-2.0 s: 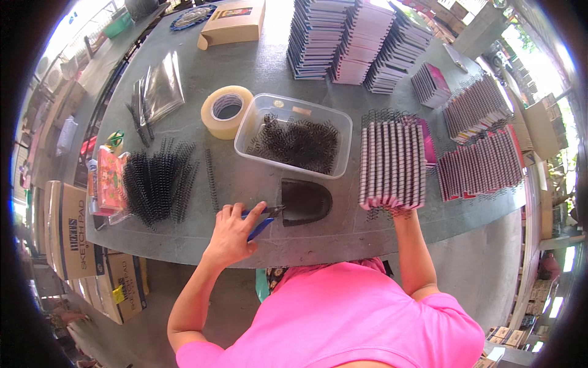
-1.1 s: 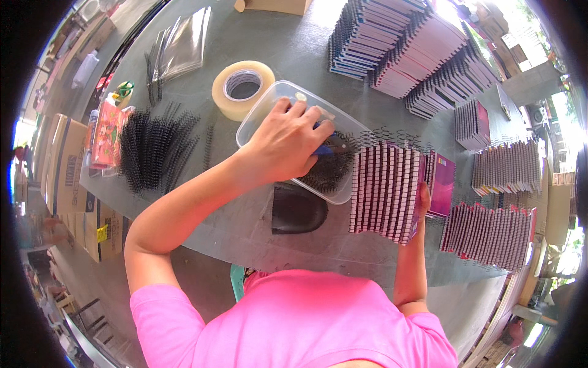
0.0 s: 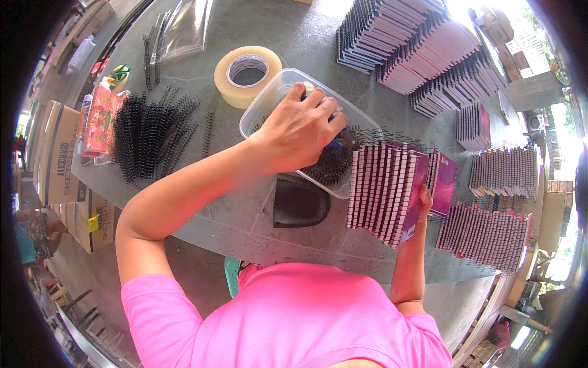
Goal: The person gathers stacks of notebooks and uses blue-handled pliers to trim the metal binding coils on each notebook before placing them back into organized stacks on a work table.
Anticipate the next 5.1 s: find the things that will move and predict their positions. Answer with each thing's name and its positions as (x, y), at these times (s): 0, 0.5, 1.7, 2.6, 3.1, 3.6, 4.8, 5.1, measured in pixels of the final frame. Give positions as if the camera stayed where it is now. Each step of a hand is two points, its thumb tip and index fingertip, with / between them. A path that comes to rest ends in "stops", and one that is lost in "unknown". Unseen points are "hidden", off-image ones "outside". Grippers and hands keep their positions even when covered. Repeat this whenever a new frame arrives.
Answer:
blue-handled pliers: (336, 142) (334, 138) (342, 133) (350, 140) (361, 144) (354, 141) (359, 141) (342, 144)
left hand: (315, 138)/(335, 120) (312, 136)/(330, 117) (316, 132)/(335, 110) (316, 147)/(331, 126) (327, 151)/(340, 131) (330, 144)/(341, 124) (329, 145)/(348, 121) (319, 158)/(324, 140)

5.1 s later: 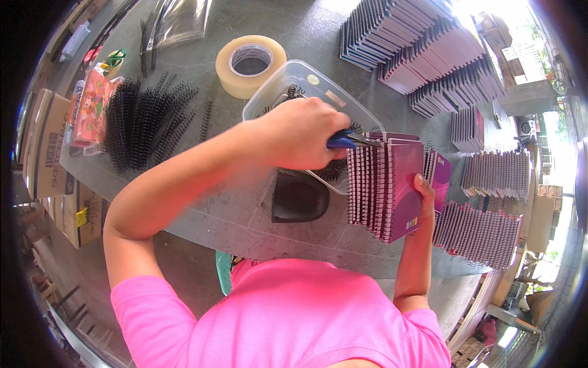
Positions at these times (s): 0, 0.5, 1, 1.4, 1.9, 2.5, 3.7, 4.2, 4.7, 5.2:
blue-handled pliers: (346, 140) (323, 142) (344, 190) (339, 187) (349, 162) (345, 189) (349, 194) (349, 190) (352, 194) (360, 202)
stack of purple spiral notebooks: (385, 188) (395, 195) (405, 203) (396, 203) (391, 199) (387, 198) (386, 200) (382, 199) stops
left hand: (323, 153)/(328, 135) (340, 147)/(330, 158) (353, 182)/(343, 179) (354, 179)/(334, 188) (349, 172)/(330, 155) (361, 167)/(340, 193) (365, 168)/(345, 198) (365, 171)/(335, 195) (366, 181)/(340, 197) (380, 180)/(343, 209)

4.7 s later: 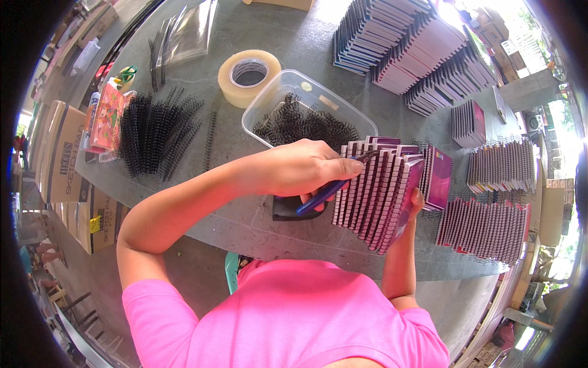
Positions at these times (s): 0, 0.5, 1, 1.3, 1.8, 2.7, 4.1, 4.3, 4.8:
blue-handled pliers: (337, 182) (343, 188) (348, 191) (363, 165) (365, 178) (231, 202) stops
stack of purple spiral notebooks: (378, 195) (378, 195) (377, 195) (377, 195) (376, 200) (383, 245) (388, 233) (384, 234) (396, 241)
left hand: (352, 172)/(332, 191) (364, 169)/(334, 201) (369, 175)/(339, 198) (366, 179)/(340, 159) (369, 189)/(342, 179) (354, 262)/(402, 258) (386, 188)/(394, 201) (383, 177)/(392, 203) (416, 255)/(437, 236)

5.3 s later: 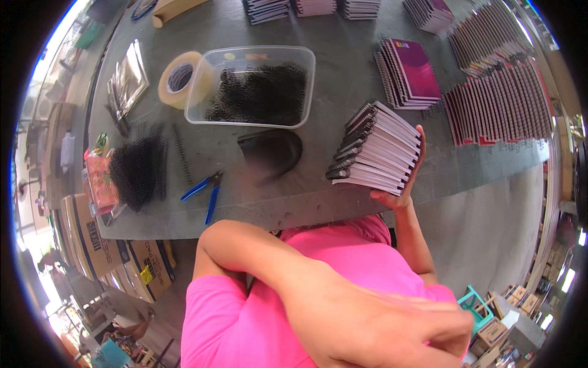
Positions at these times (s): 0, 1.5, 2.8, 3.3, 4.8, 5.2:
blue-handled pliers: (208, 190) (204, 178) (183, 151) (251, 91) (253, 81) (264, 81)
stack of purple spiral notebooks: (378, 150) (376, 109) (383, 101) (362, 108) (354, 108) (355, 108)
single black binding coil: (181, 155) (175, 155) (174, 139) stops
left hand: outside (208, 202)/(201, 170) (206, 152)/(201, 153) (254, 108)/(253, 77) (251, 94)/(253, 65) (253, 101)/(260, 74)
right hand: (370, 202)/(423, 132) (408, 103)/(378, 91) (412, 88)/(378, 84) (399, 80)/(362, 73) (385, 77)/(352, 78) (385, 78)/(352, 78)

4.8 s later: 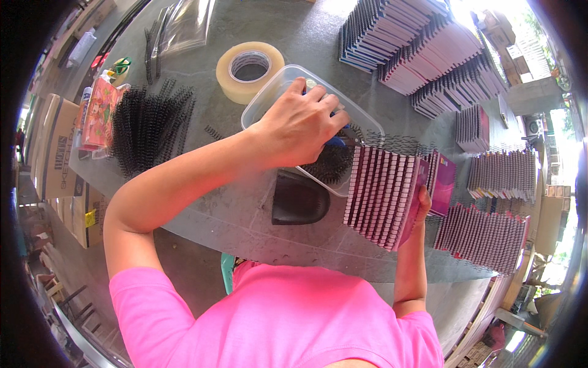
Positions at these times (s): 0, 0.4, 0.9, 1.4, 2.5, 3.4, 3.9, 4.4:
blue-handled pliers: (337, 140) (342, 143) (350, 140) (350, 141) (356, 139) (353, 140) (353, 140) (352, 131)
left hand: (315, 138)/(335, 116) (311, 144)/(331, 124) (318, 140)/(340, 121) (322, 140)/(340, 121) (326, 139)/(349, 118) (319, 142)/(338, 120) (322, 144)/(338, 122) (344, 155)/(350, 121)
right hand: (423, 188)/(396, 170) (422, 188)/(396, 171) (423, 186)/(396, 169) (421, 185)/(395, 169) (423, 181)/(393, 169) (420, 177)/(391, 168) (417, 176)/(390, 170) (414, 176)/(388, 170)

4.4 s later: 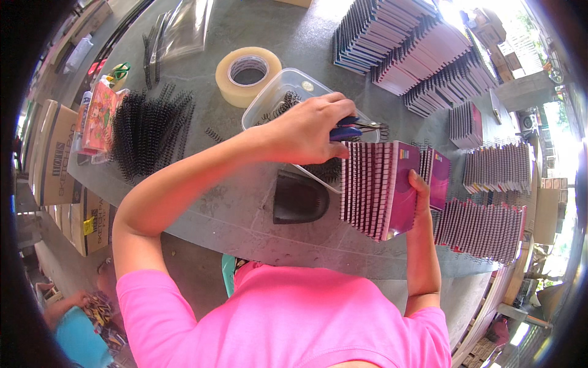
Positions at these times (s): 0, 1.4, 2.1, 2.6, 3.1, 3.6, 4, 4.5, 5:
blue-handled pliers: (349, 130) (357, 192) (392, 217) (382, 207) (366, 223) (365, 224) (373, 200) (360, 222) (365, 199)
stack of purple spiral notebooks: (379, 190) (395, 236) (398, 248) (392, 237) (385, 230) (379, 225) (377, 222) (376, 225) (372, 223)
left hand: (342, 153)/(347, 120) (358, 208)/(355, 182) (395, 231)/(381, 206) (388, 219)/(366, 209) (388, 212)/(366, 232) (388, 213)/(359, 227) (381, 213)/(353, 208) (381, 202)/(361, 230) (367, 208)/(351, 198)
right hand: (410, 172)/(385, 168) (437, 238)/(415, 218) (430, 253)/(413, 230) (425, 240)/(405, 218) (420, 231)/(398, 210) (414, 225)/(390, 204) (414, 222)/(390, 202) (410, 222)/(385, 203) (406, 220)/(382, 202)

